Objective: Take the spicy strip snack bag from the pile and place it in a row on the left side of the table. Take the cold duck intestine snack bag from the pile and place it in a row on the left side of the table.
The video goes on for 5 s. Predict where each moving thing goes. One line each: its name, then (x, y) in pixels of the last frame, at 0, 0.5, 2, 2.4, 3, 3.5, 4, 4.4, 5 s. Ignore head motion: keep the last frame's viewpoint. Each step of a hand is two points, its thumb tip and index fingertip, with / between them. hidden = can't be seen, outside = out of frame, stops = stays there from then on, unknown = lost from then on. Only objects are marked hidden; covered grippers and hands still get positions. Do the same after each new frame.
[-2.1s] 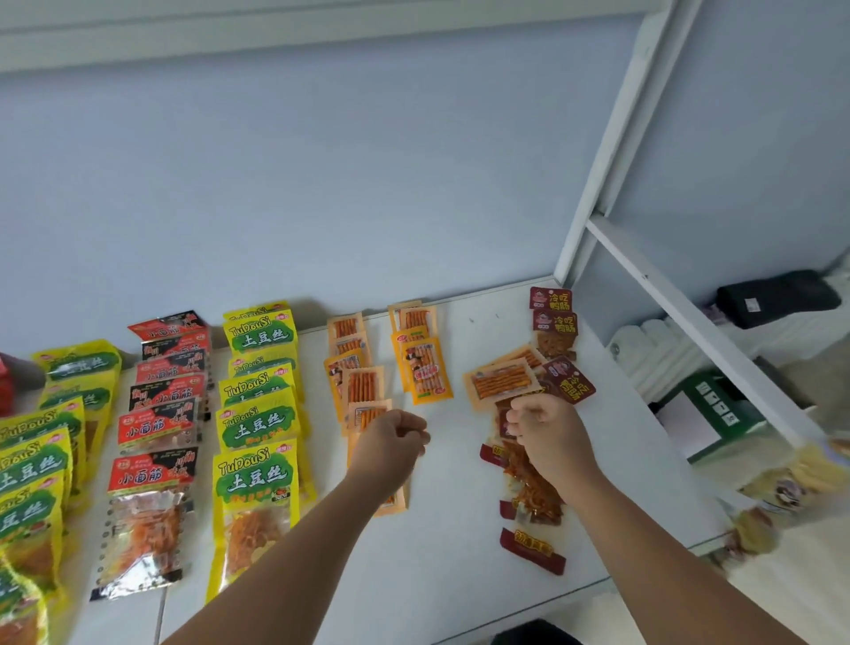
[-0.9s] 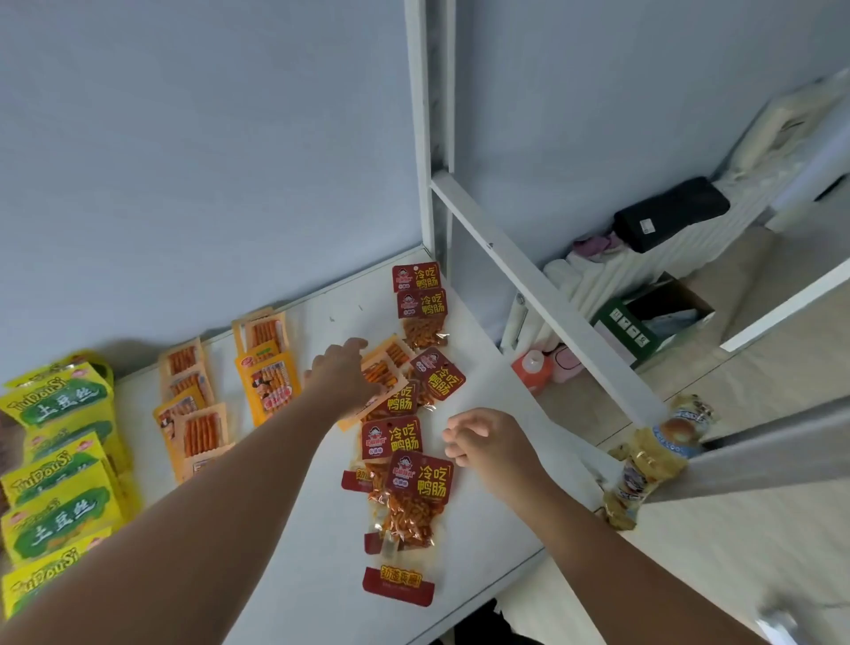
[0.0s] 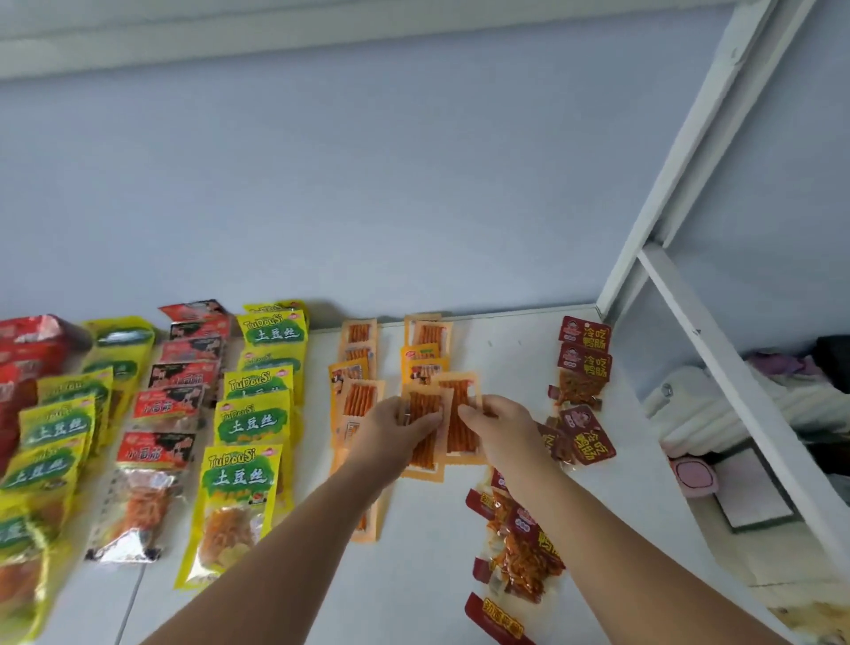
orange spicy strip snack bag: (424, 432) (425, 433) (425, 413) stops
orange spicy strip snack bag: (458, 418) (472, 420) (433, 464) stops
maroon duck intestine snack bag: (584, 336) (584, 336) (584, 336) (584, 336) (584, 336) (584, 336) (584, 336) (587, 331) (490, 330)
maroon duck intestine snack bag: (580, 380) (580, 380) (580, 380) (580, 380) (580, 380) (580, 380) (580, 380) (575, 370) (531, 343)
left hand: (436, 409)/(429, 421) (422, 414)/(419, 414) (415, 407)/(400, 381) (421, 395)/(413, 362) (415, 370)/(411, 345) (458, 402)/(466, 382) (550, 373)/(538, 351) (559, 345)/(562, 352) (483, 328)/(486, 329)
right hand: (464, 400)/(457, 410) (481, 403)/(478, 409) (439, 401)/(460, 380) (430, 378)/(429, 367) (427, 352)/(424, 343) (551, 397)/(542, 391) (607, 388)/(612, 376) (580, 359)/(585, 365) (541, 323)/(543, 324)

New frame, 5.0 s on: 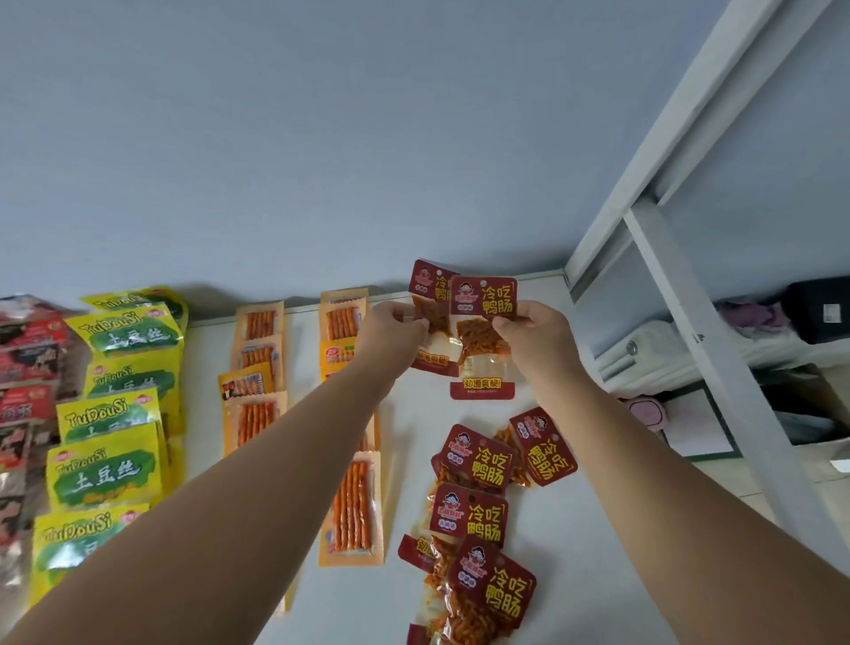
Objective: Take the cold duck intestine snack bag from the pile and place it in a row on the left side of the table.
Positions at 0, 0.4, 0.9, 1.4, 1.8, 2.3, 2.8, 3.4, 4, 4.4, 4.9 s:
maroon duck intestine snack bag: (433, 314) (422, 301) (435, 290) stops
maroon duck intestine snack bag: (482, 334) (450, 334) stops
maroon duck intestine snack bag: (535, 447) (535, 447) (535, 447) (535, 447) (523, 443) (504, 433) (523, 411) (506, 399) (448, 425) (446, 415) (446, 415)
maroon duck intestine snack bag: (475, 461) (475, 461) (475, 461) (475, 461) (480, 471) (493, 483) (484, 471) (441, 384) (447, 352) stops
left hand: (422, 314)/(426, 316) (411, 333)/(405, 319) (420, 341)/(412, 320) (467, 442)/(438, 391) (471, 483)/(440, 440) (478, 487)/(462, 487) (461, 447)/(459, 456) (428, 347)/(425, 353) (402, 375)/(410, 382) (413, 420)/(419, 426) (433, 534)/(420, 508)
right hand: (496, 309)/(499, 308) (469, 314)/(469, 303) (500, 321)/(504, 304) (540, 411)/(554, 390) (542, 461)/(551, 494) (514, 442)/(524, 444) (543, 404)/(546, 400) (522, 381)/(529, 378) (469, 408)/(476, 403) (496, 432)/(504, 412) (519, 561)/(545, 595)

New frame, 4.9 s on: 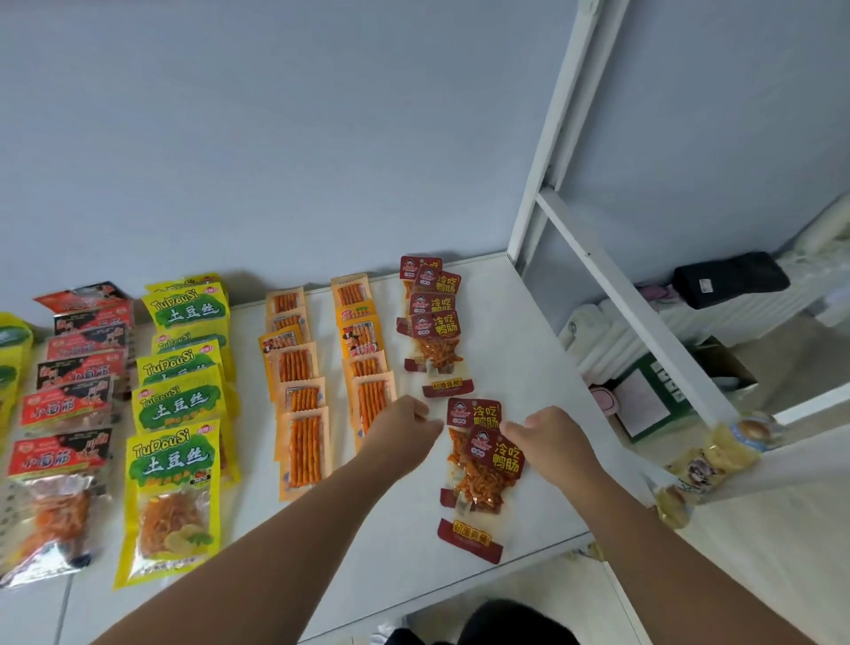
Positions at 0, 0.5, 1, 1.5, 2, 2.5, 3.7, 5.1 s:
maroon duck intestine snack bag: (441, 350) (441, 350) (441, 350) (441, 350) (441, 350) (441, 350) (431, 324) (433, 322)
maroon duck intestine snack bag: (471, 420) (475, 415) (439, 382) (429, 383) (444, 350) stops
maroon duck intestine snack bag: (483, 487) (482, 490) (458, 450) (502, 387) (476, 400) (460, 411) stops
left hand: (439, 417)/(426, 410) (474, 453)/(472, 459) (443, 407)/(441, 426) (417, 378)/(422, 381) (442, 368)/(428, 372) (418, 361)/(420, 363) (430, 321)/(405, 306) (432, 325)/(428, 316)
right hand: (503, 422)/(523, 441) (477, 486)/(503, 497) (457, 444)/(481, 445) (506, 372)/(518, 371) (479, 388)/(489, 388) (472, 374)/(489, 366) (435, 315)/(443, 308) (442, 305)/(438, 306)

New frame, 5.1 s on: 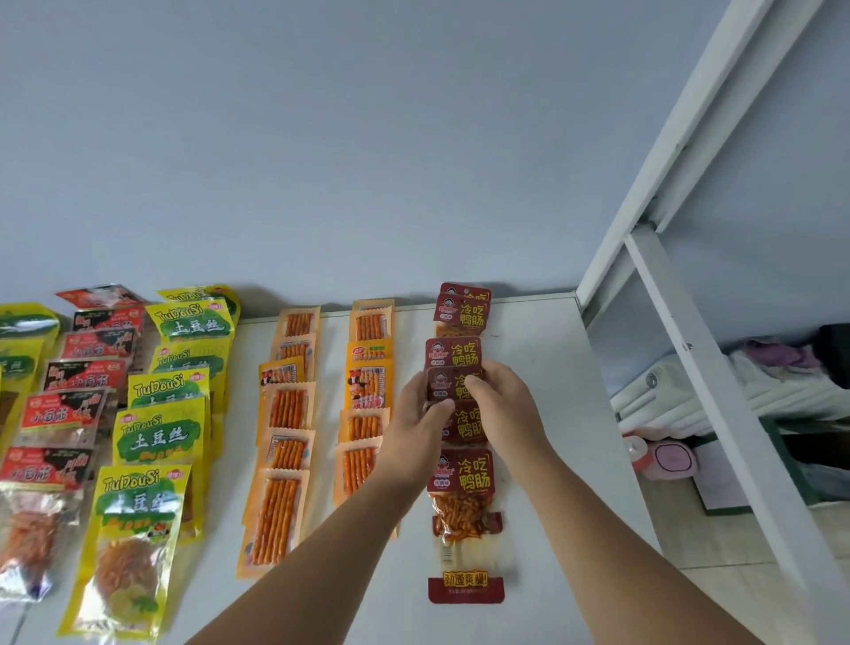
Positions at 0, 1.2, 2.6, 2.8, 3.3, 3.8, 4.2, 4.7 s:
orange spicy strip snack bag: (357, 471) (357, 471) (357, 471) (357, 471) (357, 471) (357, 471) (357, 471) (358, 496)
maroon duck intestine snack bag: (454, 387) (457, 380) (460, 377) (461, 359) stops
maroon duck intestine snack bag: (453, 355) (461, 352) (459, 326) stops
maroon duck intestine snack bag: (461, 426) (461, 426) (461, 414) (462, 393) (461, 380) stops
maroon duck intestine snack bag: (464, 520) (464, 520) (464, 520) (466, 484) (467, 476) (471, 455) (468, 448) (468, 448)
left hand: (449, 395)/(447, 381) (459, 374)/(448, 360) (453, 410)/(444, 390) (455, 387)/(449, 368) (486, 514)/(442, 418) (489, 497)/(447, 411) (467, 498)/(428, 417) (397, 524)/(353, 445)
right hand: (468, 369)/(466, 363) (465, 363)/(477, 349) (471, 405)/(482, 384) (470, 382)/(481, 363) (489, 416)/(501, 389) (478, 422)/(483, 395) (486, 422)/(500, 395) (367, 478)/(375, 445)

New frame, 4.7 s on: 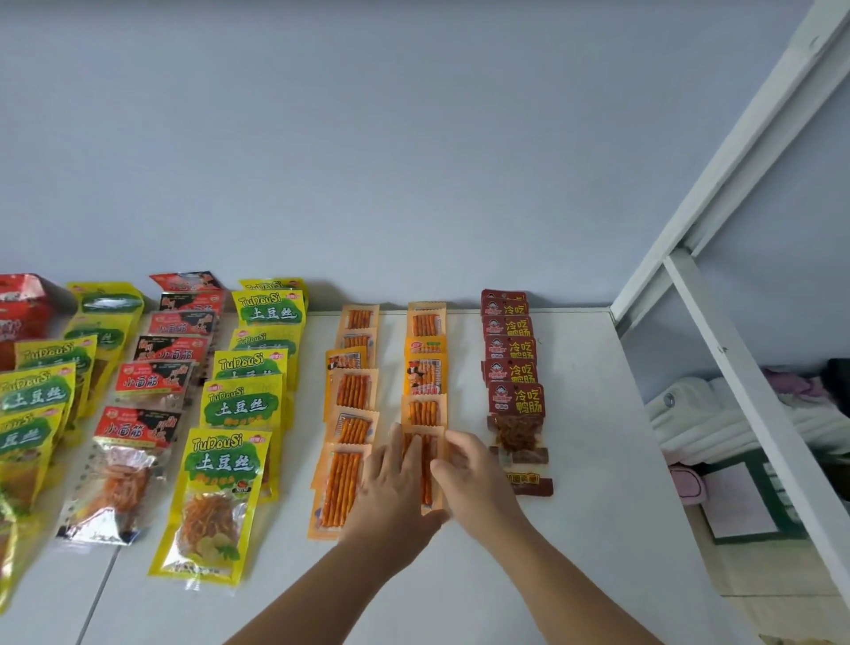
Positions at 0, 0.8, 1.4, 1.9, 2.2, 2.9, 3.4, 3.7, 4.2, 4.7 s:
left hand: (454, 497)/(414, 425) (411, 447)/(401, 415) (380, 507)/(326, 424) (369, 446)/(355, 409) (342, 418)/(340, 394) (331, 402)/(335, 374) (216, 427)/(226, 405) (214, 524)/(179, 466) (225, 532)/(197, 459) (198, 478)/(200, 423)
right hand: (434, 450)/(437, 424) (435, 433)/(443, 412) (339, 438)/(350, 407) (340, 410)/(355, 387) (340, 400)/(355, 376) (340, 379)/(352, 364) (297, 429)/(317, 397) (243, 493)/(278, 451) (233, 487)/(255, 460) (232, 450)/(244, 428)

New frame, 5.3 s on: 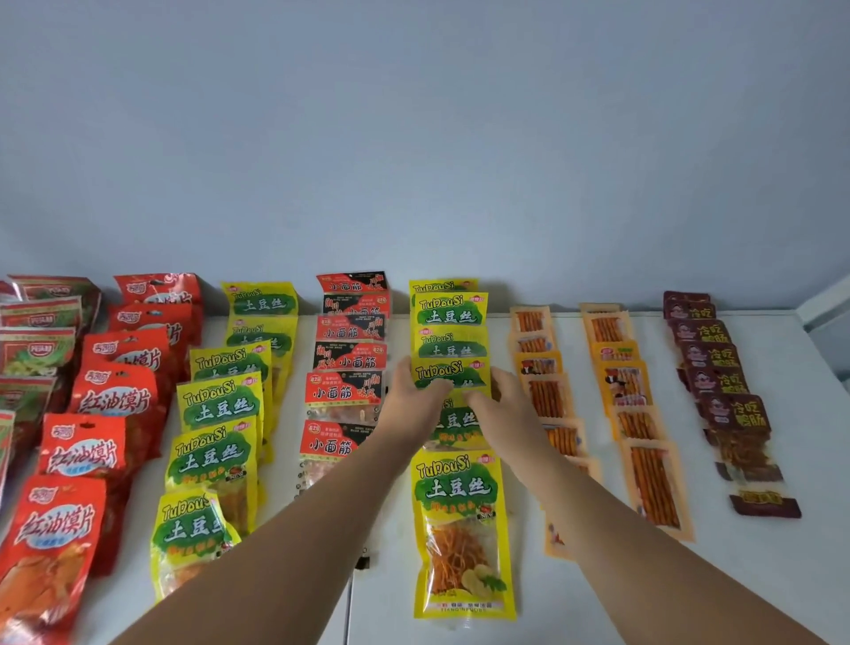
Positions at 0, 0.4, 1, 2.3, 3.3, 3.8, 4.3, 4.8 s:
left hand: (444, 381)/(434, 364) (415, 341)/(414, 334) (413, 368)/(403, 351) (460, 588)/(416, 455) (412, 492)/(380, 444) (436, 463)/(411, 408) (279, 551)/(271, 503) outside/(168, 541)
right hand: (467, 385)/(469, 371) (486, 343)/(483, 340) (484, 367)/(492, 383) (457, 553)/(498, 519) (483, 456)/(498, 451) (466, 438)/(478, 417) (353, 522)/(381, 472) outside/(230, 561)

